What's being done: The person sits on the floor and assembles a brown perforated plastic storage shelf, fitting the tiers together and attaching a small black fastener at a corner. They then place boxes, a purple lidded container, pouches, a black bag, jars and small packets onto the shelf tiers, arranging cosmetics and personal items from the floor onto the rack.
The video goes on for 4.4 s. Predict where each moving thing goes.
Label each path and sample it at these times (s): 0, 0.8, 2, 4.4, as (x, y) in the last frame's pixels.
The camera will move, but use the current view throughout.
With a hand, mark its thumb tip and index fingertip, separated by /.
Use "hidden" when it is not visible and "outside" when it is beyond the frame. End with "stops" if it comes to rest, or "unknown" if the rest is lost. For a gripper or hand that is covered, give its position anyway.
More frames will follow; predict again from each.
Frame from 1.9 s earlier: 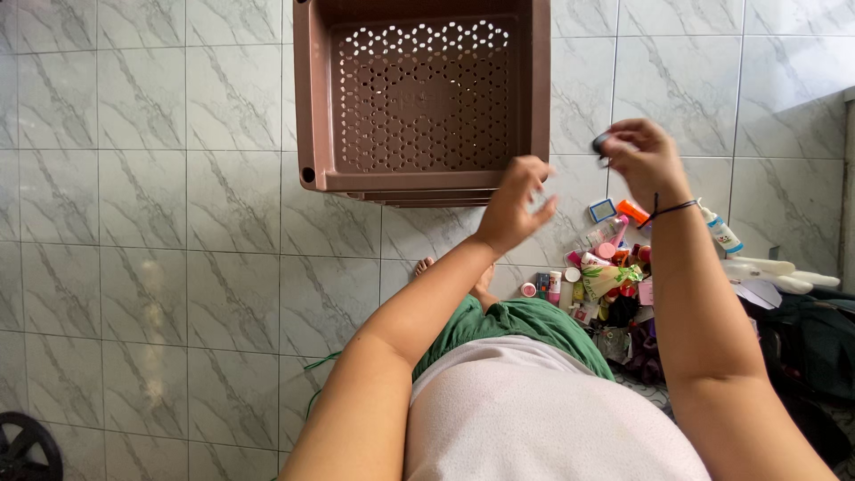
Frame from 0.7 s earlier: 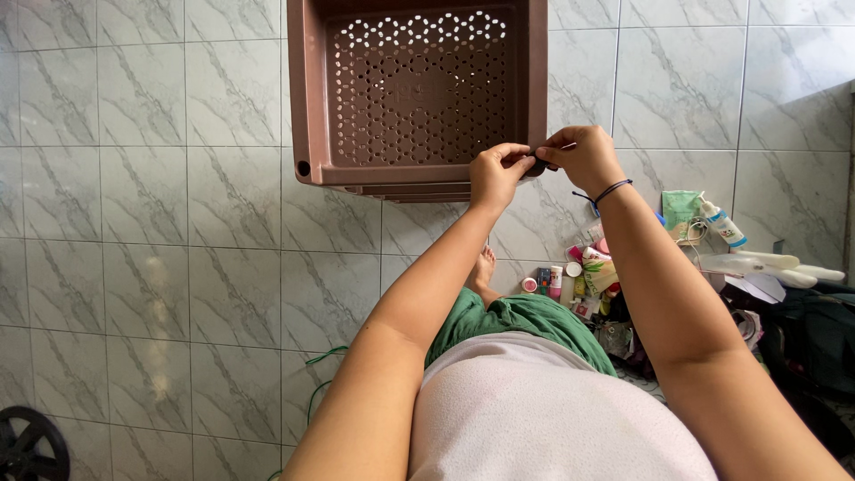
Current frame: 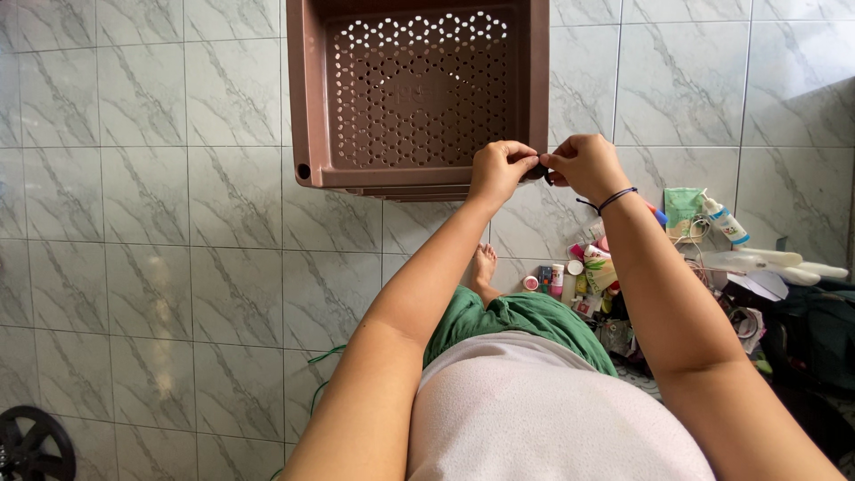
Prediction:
brown perforated plastic shelf: (418, 91) (418, 91) (421, 95) (467, 104)
left hand: (536, 159)/(535, 154) (534, 155)/(529, 158) (408, 146)/(393, 127) unknown
right hand: (543, 157)/(551, 163) (545, 159)/(550, 156) (538, 164)/(557, 127) (540, 87)/(568, 59)

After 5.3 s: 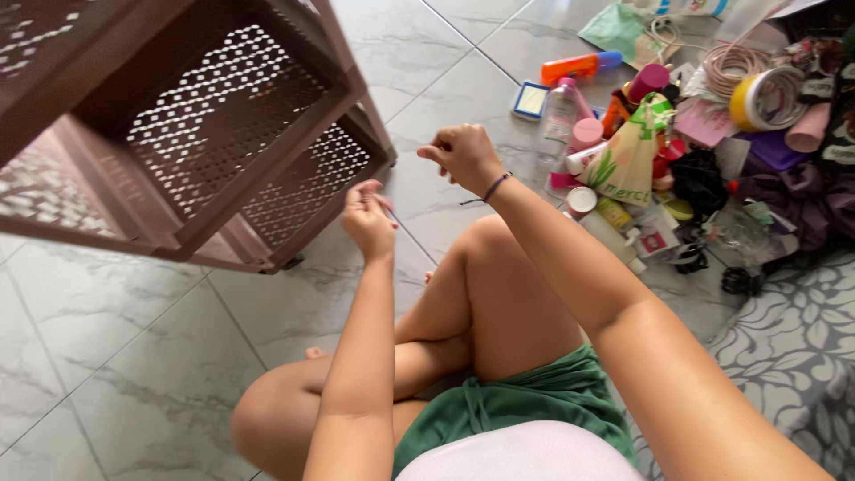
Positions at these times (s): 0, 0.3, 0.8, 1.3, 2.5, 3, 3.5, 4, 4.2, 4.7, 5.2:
green and yellow plastic bag: (631, 154) (631, 154) (630, 146) (610, 162) (561, 135) (546, 147) (420, 105) stops
purple satin scrunchie: (799, 200) (799, 200) (799, 200) (799, 200) (808, 199) (717, 197) (639, 169) (628, 136) stops
black fabric scrunchie: (699, 184) (699, 184) (699, 184) (699, 184) (699, 184) (660, 193) (576, 170) (578, 160) (577, 161) (582, 156) (497, 198)
yellow tape roll: (768, 100) (768, 100) (768, 100) (768, 100) (768, 100) (768, 100) (768, 100) (768, 100) (768, 100) (720, 108) (593, 137)
flat pink packet: (704, 123) (704, 123) (704, 123) (704, 123) (704, 123) (704, 123) (704, 123) (694, 134) (695, 136) (656, 136) (553, 168)
left hand: (365, 182)/(366, 185) (486, 156)/(479, 170) (488, 149)/(523, 131) (524, 174)/(528, 164) (557, 196)/(537, 155) (551, 200)/(534, 163) (544, 230)/(531, 199) (556, 239)/(545, 214) (559, 238)/(548, 214) (566, 234)/(552, 208) (548, 211)/(530, 189)
right hand: (423, 149)/(435, 157) (509, 155)/(522, 147) (597, 167)/(639, 132) (583, 199)/(585, 185) (754, 217)/(838, 205) (652, 256)/(681, 240) (576, 232)/(598, 233) (674, 142)/(718, 180) (671, 151)/(728, 188) (631, 170)/(665, 157) (525, 217)/(551, 202)

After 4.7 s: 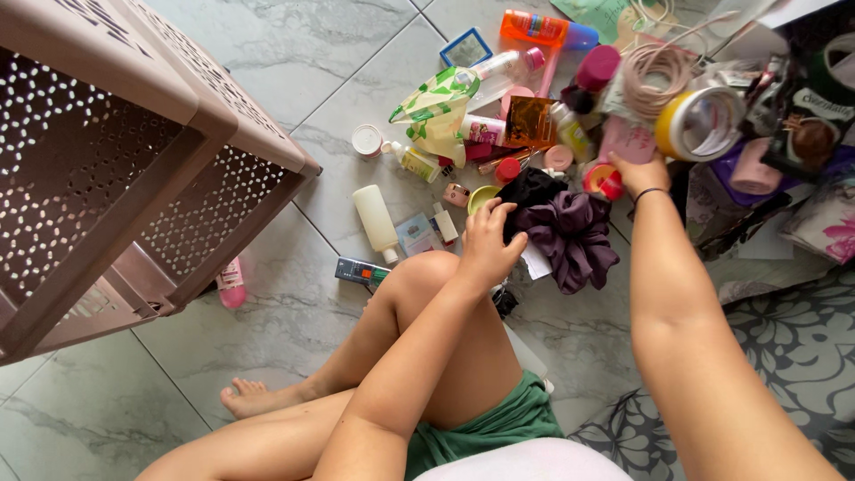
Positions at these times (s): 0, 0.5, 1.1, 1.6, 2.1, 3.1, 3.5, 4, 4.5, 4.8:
black fabric scrunchie: (530, 191) (429, 230) stops
yellow tape roll: (701, 124) (545, 167) (506, 178) (443, 177) (427, 178) stops
flat pink packet: (628, 139) (498, 196) (445, 187) (450, 131) stops
white hair straightener box: hidden (623, 144) (623, 144) (623, 144) (588, 155) (493, 223) (373, 232) (300, 269) (281, 190) (293, 177)
translucent pale blue box: hidden (607, 136) (582, 158) (628, 104) (604, 130) stops
left hand: (524, 237)/(512, 206) (509, 206)/(491, 178) (490, 201)/(500, 188) (436, 198)/(433, 187) (437, 198)/(429, 184) (446, 174)/(470, 185) (354, 264)/(384, 232) (326, 303)/(328, 265) (295, 191)/(293, 168) (301, 172)/(299, 151)
right hand: (605, 152)/(644, 137) (485, 208)/(515, 188) (544, 190)/(617, 132) (585, 119)/(675, 70) (499, 209)/(474, 137) (517, 277)/(425, 233) (452, 253)/(469, 164) (382, 282)/(380, 227) (345, 181)/(343, 138) (346, 164)/(341, 125)

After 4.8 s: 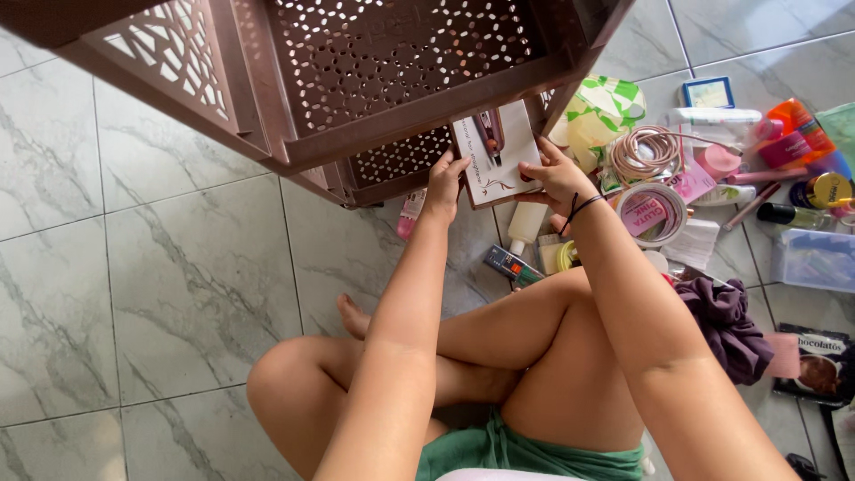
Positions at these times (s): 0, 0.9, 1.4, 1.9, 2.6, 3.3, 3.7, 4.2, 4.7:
white hair straightener box: (497, 150) (504, 139) (506, 131) stops
purple lidded container: outside outside outside outside outside outside outside (704, 201) (454, 169)
left hand: (471, 149)/(476, 131) (475, 134)/(476, 122) (485, 160)/(472, 133) (687, 212)/(686, 187) (702, 241)/(692, 224) (732, 269)/(727, 254) (736, 268)/(711, 228) (615, 201)/(589, 158) (447, 179)/(415, 164)
right hand: (515, 163)/(523, 128) (532, 142)/(536, 138) (549, 148)/(562, 137) (707, 219)/(732, 206) outside outside (777, 298)/(750, 287) (704, 237)/(685, 216) (497, 182)/(493, 189)

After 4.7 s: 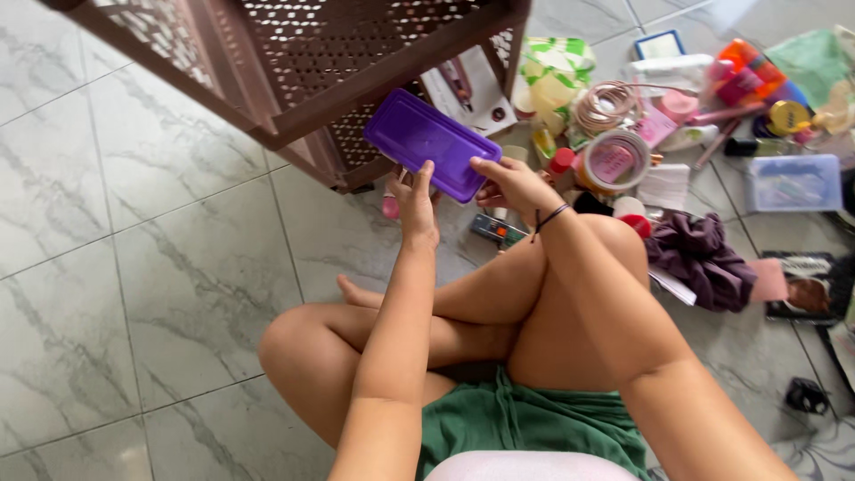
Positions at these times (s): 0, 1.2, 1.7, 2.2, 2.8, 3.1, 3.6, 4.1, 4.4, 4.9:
purple lidded container: (432, 144) (393, 90) (384, 86) stops
translucent pale blue box: (794, 183) (794, 183) (794, 183) (784, 181) (755, 197) (736, 207) (710, 140) (531, 119) (462, 111) (446, 39)
left hand: (431, 162)/(400, 155) (395, 109)/(389, 113) (449, 144)/(438, 128) (725, 152)/(710, 135) (727, 208)/(694, 194) (721, 212)/(685, 206) (664, 143)/(646, 125) (486, 127)/(482, 109) (430, 136)/(422, 116) (436, 97)/(430, 92)
right hand: (478, 159)/(477, 168) (405, 115)/(406, 107) (461, 151)/(463, 128) (720, 177)/(754, 165) (721, 205)/(802, 201) (704, 217)/(765, 220) (706, 165)/(723, 161) (552, 125)/(561, 115) (484, 106)/(491, 96) (458, 93)/(460, 65)

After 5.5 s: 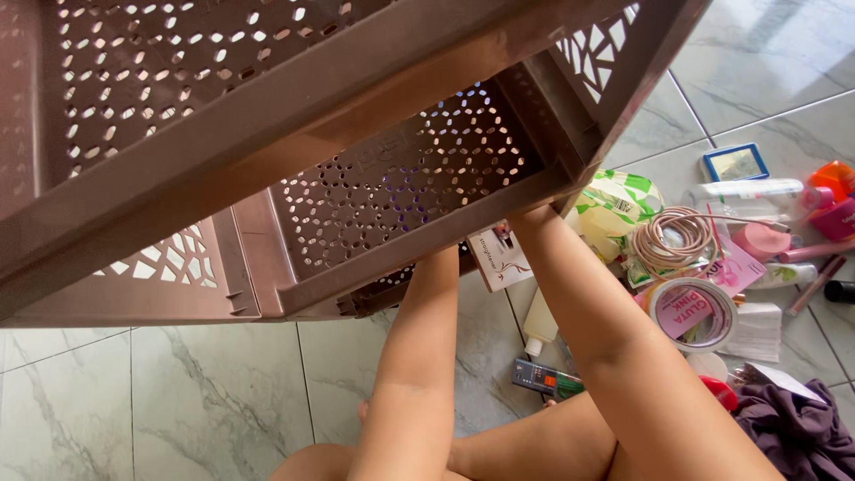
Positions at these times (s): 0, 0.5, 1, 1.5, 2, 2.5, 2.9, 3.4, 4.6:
white iPhone box: outside outside outside outside outside outside outside (627, 272) (508, 188)
left hand: (461, 174)/(454, 162) (534, 249)/(523, 211) (813, 346)/(825, 282) outside outside (845, 365)/(841, 315) (839, 333)/(810, 285) (575, 234)/(569, 227) (483, 192)/(462, 165)
right hand: (458, 164)/(455, 136) (539, 254)/(537, 205) (815, 336)/outside outside outside outside outside (611, 328)/(654, 257) (515, 220)/(523, 186)

